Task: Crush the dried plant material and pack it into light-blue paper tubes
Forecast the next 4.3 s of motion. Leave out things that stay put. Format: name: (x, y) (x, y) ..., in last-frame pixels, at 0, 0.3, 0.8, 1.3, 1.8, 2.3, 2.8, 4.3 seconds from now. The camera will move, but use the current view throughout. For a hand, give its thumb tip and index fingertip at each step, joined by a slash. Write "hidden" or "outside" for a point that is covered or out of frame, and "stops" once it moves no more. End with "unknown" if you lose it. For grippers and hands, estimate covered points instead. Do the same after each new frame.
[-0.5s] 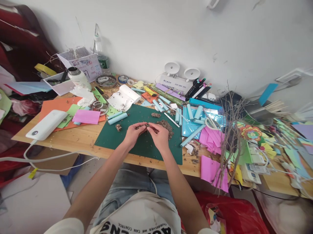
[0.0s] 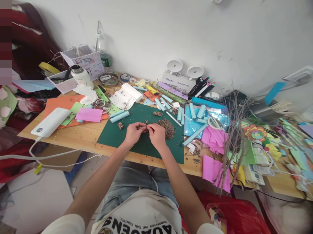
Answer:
right hand: (149, 127)/(145, 128) (152, 124)/(150, 124) (151, 124)/(148, 124) (151, 126)/(148, 126) (150, 125)/(147, 126) (150, 125)/(147, 121) (149, 126)/(145, 124) (150, 126)/(148, 128)

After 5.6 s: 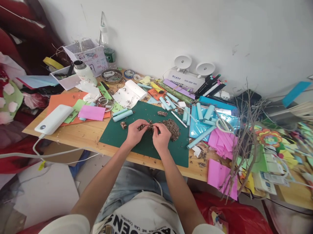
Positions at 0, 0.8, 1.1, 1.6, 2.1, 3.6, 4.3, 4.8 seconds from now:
left hand: (148, 125)/(149, 125) (148, 126)/(148, 125) (149, 125)/(149, 123) (149, 127)/(149, 125) (146, 126)/(148, 124) (150, 126)/(150, 124) (146, 122)/(145, 115) (140, 113)/(147, 115)
right hand: (157, 126)/(152, 126) (156, 125)/(153, 125) (154, 126)/(150, 123) (153, 127)/(150, 126) (153, 128)/(149, 127) (153, 127)/(151, 123) (154, 127)/(151, 122) (149, 128)/(149, 121)

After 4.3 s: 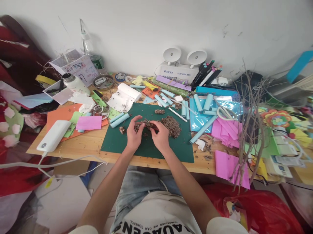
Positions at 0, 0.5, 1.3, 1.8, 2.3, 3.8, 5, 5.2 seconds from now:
left hand: (144, 124)/(141, 117) (135, 117)/(143, 117) (149, 124)/(149, 123) (147, 123)/(147, 121) (149, 123)/(148, 123) (148, 125)/(148, 122) (146, 123)/(145, 120) (145, 123)/(146, 118)

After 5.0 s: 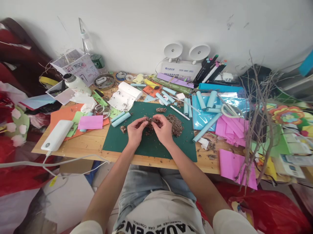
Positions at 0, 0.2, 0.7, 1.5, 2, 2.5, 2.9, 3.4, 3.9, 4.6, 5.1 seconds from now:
small oblong dried plant piece: (161, 110) (161, 110) (161, 110) (161, 110) (161, 110) (161, 110) (161, 110) (161, 110) (148, 117) (145, 122) (145, 119)
left hand: (147, 121)/(146, 119) (146, 121)/(147, 117) (148, 123)/(148, 121) (148, 122)/(147, 121) (148, 123)/(148, 122) (145, 128)/(144, 118) (155, 134)/(146, 114) (141, 127)/(142, 118) (136, 128)/(137, 122) (147, 122)/(146, 119) (143, 120)/(145, 119)
right hand: (153, 122)/(151, 118) (151, 123)/(148, 118) (152, 123)/(149, 121) (152, 120)/(151, 119) (151, 124)/(147, 121) (153, 122)/(147, 115) (150, 117)/(146, 110) (161, 112)/(158, 106) (149, 118)/(145, 113) (148, 123)/(145, 121) (153, 120)/(148, 118)

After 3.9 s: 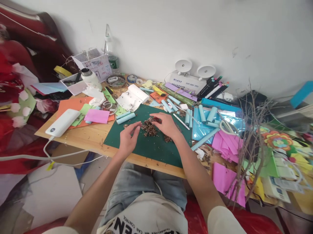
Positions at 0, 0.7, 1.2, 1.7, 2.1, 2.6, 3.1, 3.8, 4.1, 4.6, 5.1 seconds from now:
left hand: (140, 127)/(141, 122) (152, 124)/(150, 121) (147, 121)/(149, 121) (151, 123)/(151, 118) (148, 121)/(150, 119) (150, 122)/(147, 125) (148, 124)/(147, 125) (150, 121)/(151, 122) (149, 120)/(150, 122) (145, 123)/(149, 117) (149, 130)/(150, 120)
right hand: (153, 121)/(150, 115) (152, 125)/(149, 123) (156, 123)/(152, 121) (152, 125)/(150, 120) (153, 123)/(150, 120) (151, 124)/(151, 123) (152, 125)/(149, 123) (154, 123)/(152, 122) (155, 121)/(151, 119) (155, 122)/(149, 117) (160, 123)/(152, 116)

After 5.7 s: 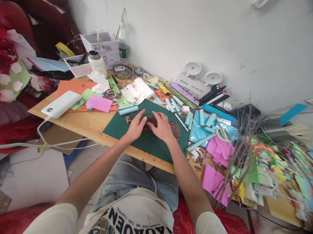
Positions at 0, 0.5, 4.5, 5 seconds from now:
left hand: (146, 118)/(146, 110) (138, 112)/(142, 110) (153, 110)/(156, 99) (155, 106)/(161, 97)
right hand: (150, 122)/(152, 112) (150, 116)/(150, 116) unknown

